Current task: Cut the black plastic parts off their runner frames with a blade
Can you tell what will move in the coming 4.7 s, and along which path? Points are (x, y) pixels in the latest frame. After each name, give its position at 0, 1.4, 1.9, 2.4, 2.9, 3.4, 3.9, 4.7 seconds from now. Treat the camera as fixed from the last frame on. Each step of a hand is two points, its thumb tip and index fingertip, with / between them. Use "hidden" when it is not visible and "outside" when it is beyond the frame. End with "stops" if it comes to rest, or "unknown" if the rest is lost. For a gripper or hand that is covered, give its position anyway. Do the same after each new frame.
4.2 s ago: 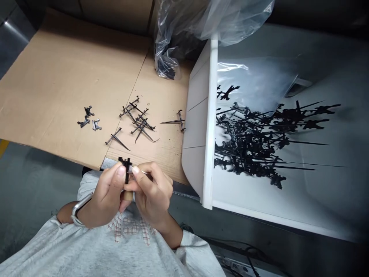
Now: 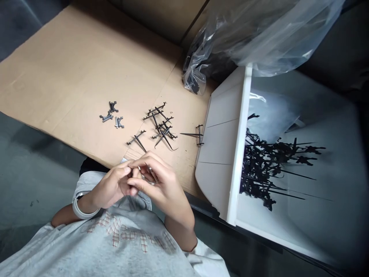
black plastic part: hidden (130, 183) (139, 192) (129, 167) (127, 174) (125, 183) (125, 186) hidden
black plastic part: (119, 122) (138, 171) (147, 180) (148, 167) (144, 165) (144, 175) stops
thin metal blade: hidden (148, 179) (165, 185) (167, 181) (162, 181) (157, 180) stops
left hand: (132, 162)/(130, 179) (132, 166)/(133, 180) (146, 178)/(142, 189) (138, 151)/(137, 161) (146, 161)/(142, 179) (142, 174)/(132, 187) (144, 176)/(135, 189) (149, 170)/(138, 187)
right hand: (127, 176)/(130, 168) (153, 184)/(146, 169) (151, 202)/(157, 177) (138, 183)/(147, 158) (162, 185)/(154, 152) (157, 179)/(152, 191) (153, 181)/(151, 189) (157, 182)/(151, 193)

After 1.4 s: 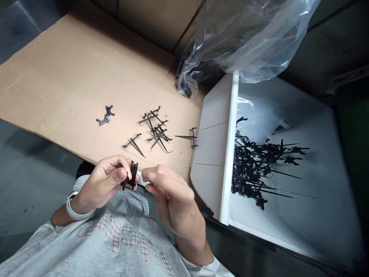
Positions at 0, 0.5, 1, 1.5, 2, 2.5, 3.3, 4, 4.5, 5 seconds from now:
black plastic part: (125, 184) (133, 193) (125, 169) (123, 176) (121, 184) (121, 187) hidden hidden hidden hidden
black plastic part: (134, 172) (142, 181) (143, 169) (139, 167) (139, 176) (140, 176) (140, 176) (142, 178) stops
thin metal blade: (142, 180) (158, 186) (160, 182) (155, 181) (151, 181) (150, 181) (152, 180) stops
left hand: (127, 167)/(128, 181) (140, 179)/(137, 191) (133, 153)/(132, 163) (140, 163)/(137, 181) (136, 176)/(128, 189) (138, 177)/(130, 191) (143, 172)/(133, 188) (142, 174)/(134, 192) (145, 174)/(133, 190) (146, 171)/(136, 189)
right hand: (148, 185)/(140, 170) (145, 202)/(150, 178) (133, 184)/(142, 160) (156, 186)/(148, 154) (151, 180)/(146, 191) (147, 182)/(145, 190) (151, 183)/(145, 194) (151, 181)/(149, 192) (154, 184)/(147, 196) (154, 185)/(148, 199)

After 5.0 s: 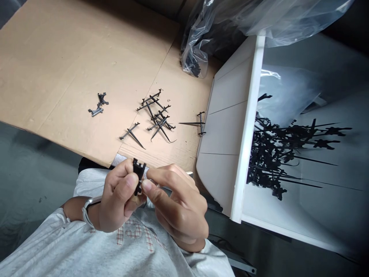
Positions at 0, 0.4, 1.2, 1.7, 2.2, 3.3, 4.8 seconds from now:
black plastic part: (139, 173) (139, 177) (107, 162) (77, 151) (80, 153) hidden hidden
black plastic part: (96, 112) (96, 112) (96, 112) (95, 114) (88, 150) (104, 189) (108, 193)
thin metal blade: (148, 177) (149, 179) (132, 167) (127, 160) (120, 152) (130, 186) (133, 188)
left hand: (136, 167)/(129, 188) (133, 171)/(131, 193) (111, 139)/(113, 151) (82, 137)/(82, 145) (91, 133)/(101, 143) (113, 155)/(114, 186) (119, 158)/(115, 186)
right hand: (148, 183)/(141, 199) (153, 185)/(142, 196) (108, 172)/(107, 144) (102, 114)/(99, 118) (101, 153)/(98, 151) (128, 180)/(125, 195) (127, 184)/(129, 197)

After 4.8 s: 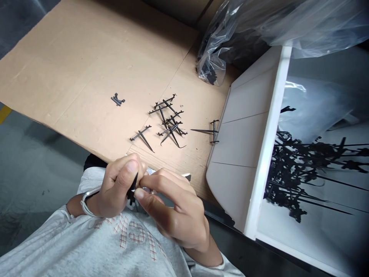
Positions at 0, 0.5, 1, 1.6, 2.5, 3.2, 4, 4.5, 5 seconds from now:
black plastic part: (132, 190) (135, 189) (136, 190) (139, 194) (138, 183) (147, 193) (154, 202) (153, 200) (155, 198)
thin metal blade: (145, 190) (146, 189) (147, 187) (147, 191) (164, 191) (165, 195) (160, 179) (159, 178) (162, 179)
left hand: (137, 158)/(128, 186) (137, 158)/(129, 187) (137, 158)/(129, 187) (138, 159)/(129, 189) (139, 150)/(132, 179) (143, 156)/(136, 187) (151, 165)/(138, 192) stops
right hand: (140, 185)/(141, 198) (145, 185)/(142, 205) (143, 188)/(142, 206) (146, 193)/(144, 214) (146, 200)/(151, 185) (139, 214)/(151, 194) (141, 223)/(153, 193) (143, 188)/(156, 194) (144, 192)/(157, 195)

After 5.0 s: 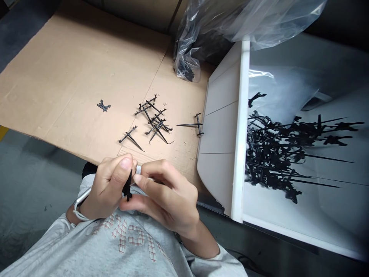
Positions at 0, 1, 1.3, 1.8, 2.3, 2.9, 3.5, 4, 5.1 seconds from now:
black plastic part: (127, 186) (127, 182) (127, 182) (114, 165) hidden hidden hidden hidden hidden
black plastic part: (104, 105) (104, 105) (104, 105) (104, 105) (101, 106) (92, 119) (120, 174) (132, 192) (131, 196)
thin metal blade: (140, 171) (140, 170) (140, 170) (153, 166) (107, 103) (110, 111) (132, 176) (144, 188) (144, 178)
left hand: (127, 157)/(122, 185) (125, 154)/(121, 183) (125, 154)/(121, 183) (119, 141)/(116, 166) (89, 140)/(82, 150) (97, 125)/(98, 121) (118, 161)/(125, 174) (133, 173)/(133, 192) (134, 176)/(130, 195)
right hand: (125, 186)/(135, 186) (130, 174)/(132, 178) (128, 176)/(132, 183) (128, 182)/(143, 162) (105, 112)/(103, 102) (102, 114)/(105, 109) (121, 184)/(127, 174) (130, 214)/(137, 187) (134, 198)/(129, 189)

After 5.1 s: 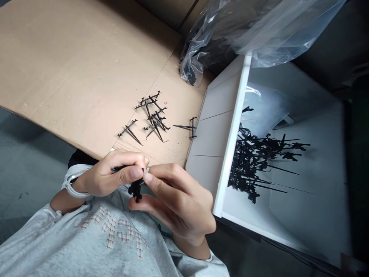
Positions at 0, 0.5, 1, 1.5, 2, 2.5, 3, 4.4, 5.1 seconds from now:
black plastic part: (137, 188) (135, 187) (134, 184) (135, 183) (133, 177) (134, 178) (134, 180) (136, 181) (138, 181)
left hand: (141, 168)/(129, 187) (143, 169)/(126, 187) (142, 165)/(126, 184) (142, 168)/(124, 180) (141, 163)/(123, 177) (144, 165)/(122, 178) (142, 164)/(122, 177) (144, 166)/(122, 180) (144, 168)/(124, 180)
right hand: (133, 189)/(136, 180) (131, 197)/(140, 177) (139, 177)/(134, 184) (131, 187)/(137, 178) (140, 175)/(134, 181) (129, 194)/(135, 175) (128, 195)/(135, 174) (131, 194)/(137, 173) (131, 197)/(137, 177)

